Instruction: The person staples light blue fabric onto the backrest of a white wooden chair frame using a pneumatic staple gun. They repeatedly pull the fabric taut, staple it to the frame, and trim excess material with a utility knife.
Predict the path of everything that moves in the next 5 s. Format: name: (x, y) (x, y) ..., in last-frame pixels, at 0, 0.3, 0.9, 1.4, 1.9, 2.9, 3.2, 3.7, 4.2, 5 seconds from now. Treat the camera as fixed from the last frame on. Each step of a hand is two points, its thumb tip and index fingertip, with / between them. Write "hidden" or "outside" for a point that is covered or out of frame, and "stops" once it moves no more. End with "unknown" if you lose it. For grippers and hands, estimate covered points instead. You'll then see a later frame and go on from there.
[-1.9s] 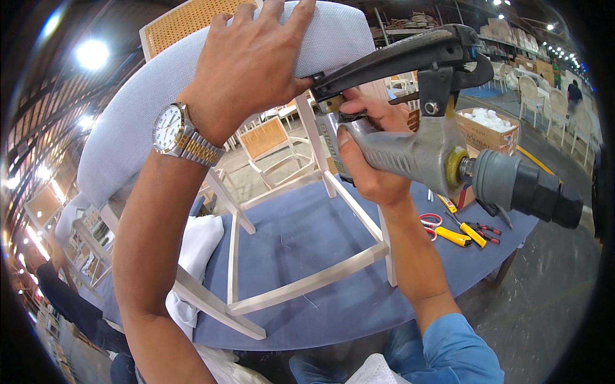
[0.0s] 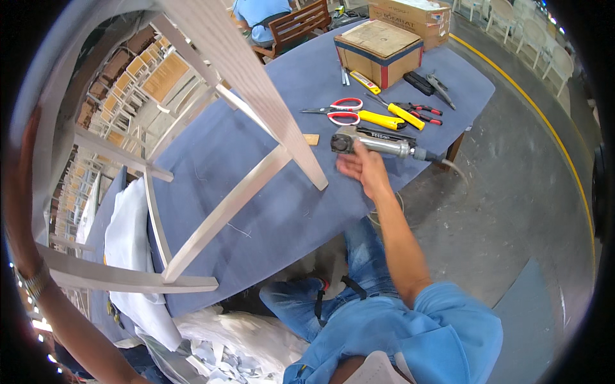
pneumatic staple gun: (373, 143) (369, 155) stops
yellow and blue handled staple remover: (400, 112) (400, 112) (409, 73) hidden hidden hidden hidden hidden hidden hidden
right hand: (353, 143)/(350, 146) (388, 141)/(387, 134) (418, 71)/(409, 72) unknown

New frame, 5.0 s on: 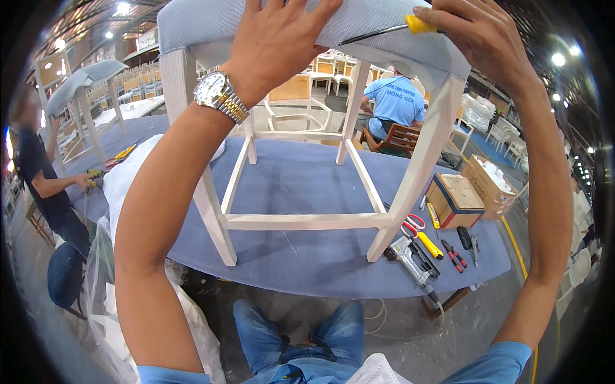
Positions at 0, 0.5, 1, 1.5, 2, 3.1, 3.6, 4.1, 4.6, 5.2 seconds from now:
pneumatic staple gun: (413, 260) (413, 260) (413, 260) (413, 260) (432, 263) (414, 296) (435, 283) (436, 254) (447, 156) (432, 133)
yellow and blue handled staple remover: (415, 24) (359, 313) (449, 248) (451, 239) stops
left hand: (314, 27)/outside (273, 151)/(289, 108) (204, 194)/(199, 181) (198, 198)/(192, 187) (207, 207)/(199, 193) (202, 206)/(184, 175) outside (431, 14)/outside (407, 60)/(433, 1) (388, 44)/(430, 0)
right hand: (446, 34)/(430, 25) (368, 313)/(356, 306) (444, 259)/(452, 252) (417, 282)/(409, 276) (433, 261)/(431, 263) (396, 288)/(406, 283) (411, 274)/(421, 265) (400, 232)/(417, 212) (415, 133)/(430, 118) (403, 109)/(416, 93)

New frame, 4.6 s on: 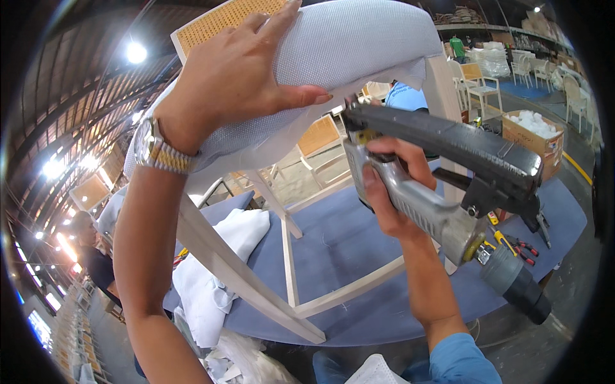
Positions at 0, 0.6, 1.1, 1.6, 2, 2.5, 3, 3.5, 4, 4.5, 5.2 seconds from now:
pneumatic staple gun: (428, 178) (394, 159) (389, 151) (384, 172) (419, 211) (397, 186) (371, 171) (361, 167) (394, 211) (366, 204) (345, 185)
left hand: (315, 97)/(294, 6) (294, 90)/(284, 11) (280, 92)/(318, 14) (306, 128)/(329, 55) (267, 34)/(249, 22) (298, 102)/(261, 20) (279, 105)/(272, 21) (271, 109)/(298, 40) (234, 51)/(225, 21) (264, 117)/(249, 28) (252, 106)/(239, 33)
right hand: (371, 174)/(377, 148) (341, 156)/(340, 131) (331, 165)/(329, 138) (336, 173)/(336, 147) (365, 206)/(365, 178) (340, 179)/(339, 152) (318, 173)/(314, 147) (309, 178)/(302, 154) (346, 203)/(346, 176) (314, 191)/(310, 167) (295, 183)/(291, 160)

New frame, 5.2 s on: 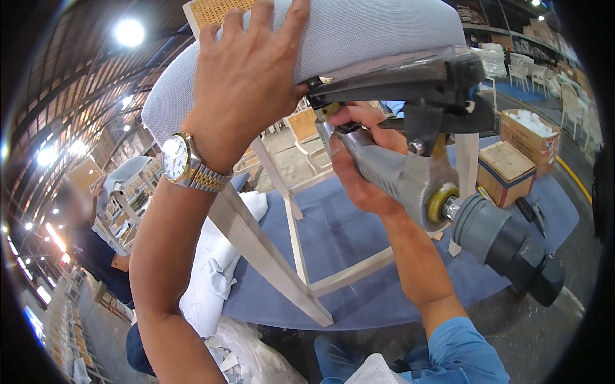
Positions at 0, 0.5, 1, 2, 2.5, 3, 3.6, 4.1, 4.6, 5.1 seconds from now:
pneumatic staple gun: (399, 144) (418, 161) (431, 177) (361, 130) (496, 275) (477, 263) (470, 257) stops
white wooden chair with light blue upholstered seat: (303, 53) (303, 53) (303, 53) (303, 53) (303, 53) (264, 73) (272, 78) (293, 99) (288, 98) (284, 101)
left hand: (290, 67)/outside (328, 128)/(349, 64) (301, 70)/outside (275, 67)/outside (229, 107)/(191, 57) (206, 184)/(171, 175) (203, 182)/(202, 184) (211, 202)/(202, 202) (229, 208)/(216, 201) (234, 213)/(216, 198)
right hand: (336, 145)/(336, 120) (358, 159)/(357, 134) (372, 159)/(372, 135) (318, 149)/(316, 124) (484, 267)/(485, 257) (471, 253)/(456, 257) (452, 249)/(448, 254) (494, 97)/(473, 88) (465, 57)/(472, 51) outside

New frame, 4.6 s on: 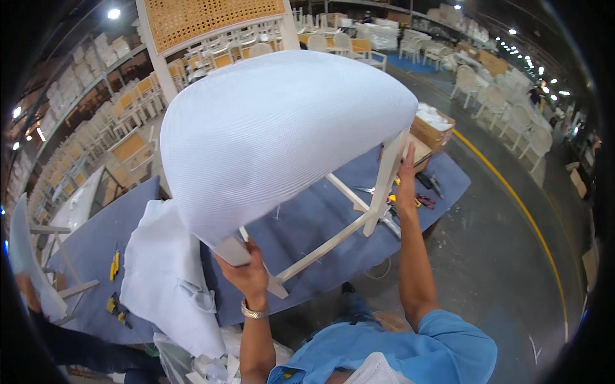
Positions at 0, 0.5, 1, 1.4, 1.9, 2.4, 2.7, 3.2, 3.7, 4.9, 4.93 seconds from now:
yellow and blue handled staple remover: (408, 195) (408, 195) (408, 195) (408, 195) (408, 195) (405, 200) (415, 179) (270, 64) (249, 58) (254, 38) (255, 36)
white wooden chair with light blue upholstered seat: (274, 130) (275, 134) (285, 131) (278, 149) (283, 138) (249, 66) (234, 51) (220, 54) (216, 55) (218, 71) (218, 71)
left hand: (249, 243)/(228, 241) (264, 247)/(235, 239) (261, 246)/(234, 238) (256, 246)/(240, 245) (228, 232)/(211, 232) (183, 158)/(174, 168) (186, 116)/(174, 127) (188, 110)/(171, 112) (193, 107)/(171, 108) (203, 120)/(171, 115) (204, 120)/(172, 115)
right hand: (434, 153)/(429, 128) (363, 15)/(347, 0) (362, 40)/(355, 31) (362, 77)/(357, 61) (424, 174)/(424, 169) (407, 205)/(412, 201) (414, 178)/(414, 179) (283, 71)/(274, 57) (256, 65)/(246, 50) (269, 37)/(251, 37) (271, 35)/(250, 36)

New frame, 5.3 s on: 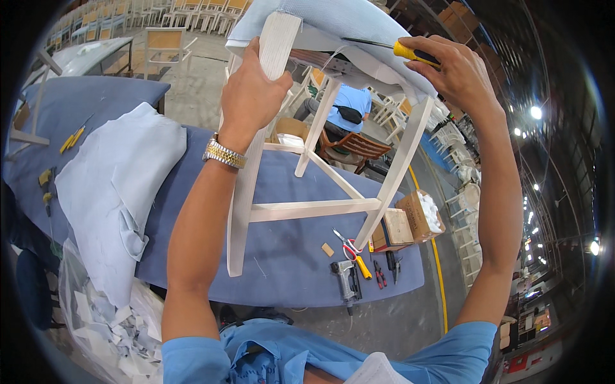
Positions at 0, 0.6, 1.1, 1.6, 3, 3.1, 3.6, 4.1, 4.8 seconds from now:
pneumatic staple gun: (347, 281) (347, 281) (347, 281) (347, 281) (347, 281) (347, 281) (352, 278) (372, 278) (343, 286)
yellow and blue handled staple remover: (404, 51) (408, 64) (409, 67) (415, 110) (376, 265) stops
white wooden chair with light blue upholstered seat: (332, 38) (328, 44) (328, 40) (342, 57) (367, 154) (366, 158) stops
left hand: (286, 76)/(255, 44) (290, 80)/(257, 45) (291, 78)/(259, 47) (292, 94)/(260, 57) (235, 215)/(210, 206) (233, 215)/(215, 211) (247, 257)/(217, 221) (381, 89)/(368, 23) (353, 203)/(426, 161)
right hand: (411, 62)/(404, 42) (418, 78)/(411, 56) (409, 76)/(406, 58) (427, 117)/(411, 102) (348, 289)/(330, 288) (359, 288)/(336, 286) (359, 279)/(348, 280) (379, 289)/(371, 286) (335, 269)/(350, 262)

